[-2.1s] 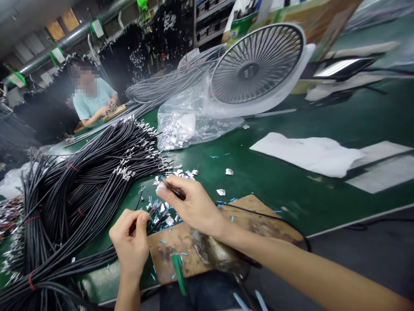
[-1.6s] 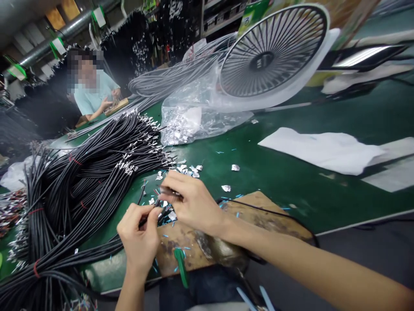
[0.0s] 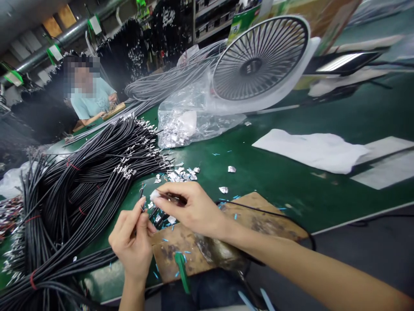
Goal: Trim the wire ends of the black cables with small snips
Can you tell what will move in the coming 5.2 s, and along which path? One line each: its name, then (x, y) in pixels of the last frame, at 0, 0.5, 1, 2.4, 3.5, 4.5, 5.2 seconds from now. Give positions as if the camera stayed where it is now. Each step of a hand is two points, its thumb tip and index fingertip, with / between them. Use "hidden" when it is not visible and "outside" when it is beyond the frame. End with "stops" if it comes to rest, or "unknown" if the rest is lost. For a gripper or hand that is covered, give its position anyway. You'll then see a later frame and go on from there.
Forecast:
small dark snips: (173, 199) (174, 208) (177, 207) (178, 209) (176, 192) (177, 206) (176, 200)
left hand: (141, 212)/(145, 195) (144, 215)/(150, 217) (148, 215)/(150, 214) (146, 213)/(151, 219) (146, 213)/(151, 224) (152, 214)/(154, 218) (147, 214)/(153, 230)
right hand: (153, 199)/(154, 206) (155, 205)/(148, 215) (155, 204)/(152, 216) (160, 208)/(156, 214) (174, 186)/(163, 189) (163, 206)/(160, 209) (159, 206)/(166, 218)

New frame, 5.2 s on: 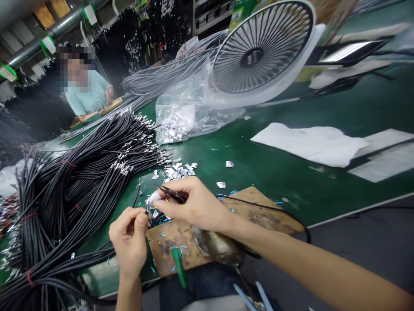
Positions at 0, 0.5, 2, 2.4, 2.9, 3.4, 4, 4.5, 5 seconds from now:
small dark snips: (173, 195) (170, 199) (166, 182) (162, 182) (162, 196) (156, 192) (163, 197) (163, 199) (166, 188)
black cable: (134, 226) (133, 226) (128, 202) hidden hidden hidden hidden hidden hidden
black cable: hidden hidden hidden (130, 208) (129, 218) (123, 215) (125, 217) (130, 219) (135, 219)
left hand: (143, 210)/(150, 225) (144, 211)/(150, 219) (136, 193)/(136, 196) (138, 198)/(138, 187) (138, 204)/(140, 202) (131, 203)/(134, 201) (132, 203)/(136, 202) (142, 206)/(144, 202) (146, 209)/(153, 216)
right hand: (155, 202)/(162, 214) (156, 205)/(153, 213) (152, 181)/(162, 195) (144, 180)/(143, 184) (144, 194)/(145, 205) (140, 196)/(136, 187) (141, 193)/(139, 197) (146, 196)/(142, 203) (152, 186)/(143, 190)

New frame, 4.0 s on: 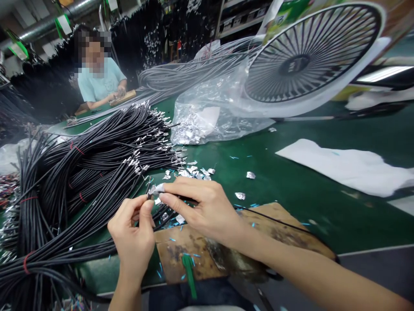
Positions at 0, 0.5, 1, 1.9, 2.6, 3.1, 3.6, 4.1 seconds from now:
small dark snips: (185, 200) (187, 202) (193, 190) (188, 182) (183, 203) (187, 182) (183, 192) (191, 198)
black cable: (138, 214) (144, 218) (147, 218) (141, 217) (144, 212) (146, 219) (139, 219) (135, 222)
left hand: (147, 201)/(150, 199) (156, 205)/(159, 201) (161, 209)/(167, 217) (155, 202)/(159, 194) (158, 204)/(157, 202) (157, 207)/(157, 214) (146, 205)/(153, 199) (146, 209)/(148, 201)
right hand: (160, 191)/(155, 195) (166, 196)/(160, 202) (176, 185)/(164, 188) (178, 182)/(168, 180) (169, 198)/(166, 206) (163, 194)/(174, 209) (166, 194)/(156, 178) (166, 194)/(154, 201)

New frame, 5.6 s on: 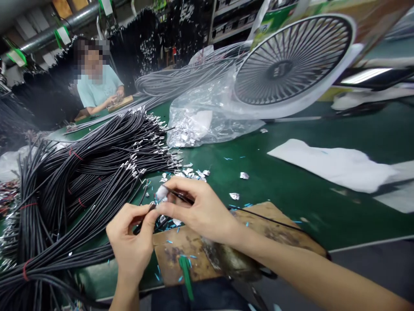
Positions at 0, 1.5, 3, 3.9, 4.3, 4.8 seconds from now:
small dark snips: (181, 196) (176, 200) (181, 204) (182, 204) (179, 194) (172, 188)
left hand: (155, 212)/(156, 214) (152, 208)/(152, 209) (140, 210)/(141, 215) (139, 204)/(148, 229) (151, 208)/(152, 212) (154, 208)/(155, 213)
right hand: (153, 200)/(161, 203) (160, 200)/(155, 205) (156, 199)/(146, 211) (157, 197)/(153, 213) (155, 200)/(158, 203) (152, 206)/(165, 206)

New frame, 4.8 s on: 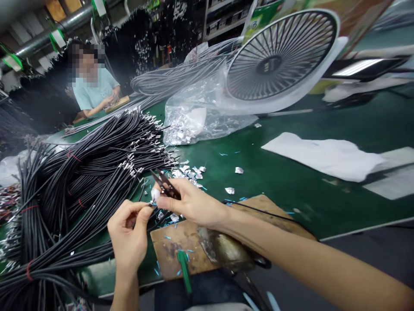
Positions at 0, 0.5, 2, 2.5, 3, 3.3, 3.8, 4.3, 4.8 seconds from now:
small dark snips: (166, 186) (170, 189) (177, 199) (173, 197) (175, 198) (179, 205) stops
black cable: (134, 220) (138, 220) (138, 213) (136, 215) (134, 219) (133, 216) (131, 219) (131, 222) (131, 222)
left hand: (150, 206)/(152, 211) (152, 210)/(154, 215) (140, 205)/(148, 222) (143, 206)/(151, 222) (145, 207)/(151, 220) (137, 203)/(145, 219) (141, 207)/(144, 214) (141, 207)/(146, 212) (142, 205)/(147, 210)
right hand: (147, 203)/(160, 204) (163, 191)/(166, 199) (153, 197)/(153, 205) (157, 197)/(156, 206) (161, 197)/(157, 202) (162, 197)/(155, 204) (159, 200)/(148, 188) stops

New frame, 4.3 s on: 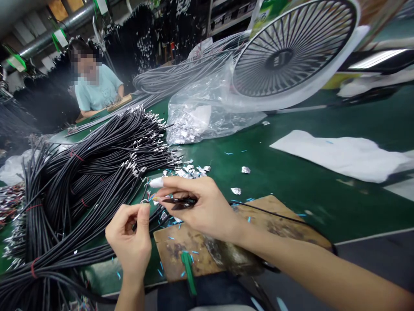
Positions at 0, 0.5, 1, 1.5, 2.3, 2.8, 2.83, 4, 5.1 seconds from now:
small dark snips: (180, 203) (183, 205) (178, 187) (179, 201) (178, 205) (177, 201) (177, 202) hidden (176, 201)
black cable: (134, 222) (134, 222) (139, 221) (134, 221) (135, 220) (136, 219) (136, 220) (136, 195) hidden
left hand: (144, 207)/(150, 212) (145, 205)/(150, 210) (149, 207)/(154, 216) (145, 203)/(151, 212) (145, 202)/(153, 214) (145, 201)/(152, 213) (146, 201)/(152, 213) (135, 197)/(138, 192) (147, 205)/(152, 204)
right hand: (164, 201)/(150, 188) (165, 201)/(151, 186) (163, 204)/(147, 195) (163, 203)/(150, 186) (169, 198)/(150, 186) (160, 202)/(145, 177) (160, 201)/(145, 177) (171, 214)/(152, 208) (157, 199)/(157, 208)

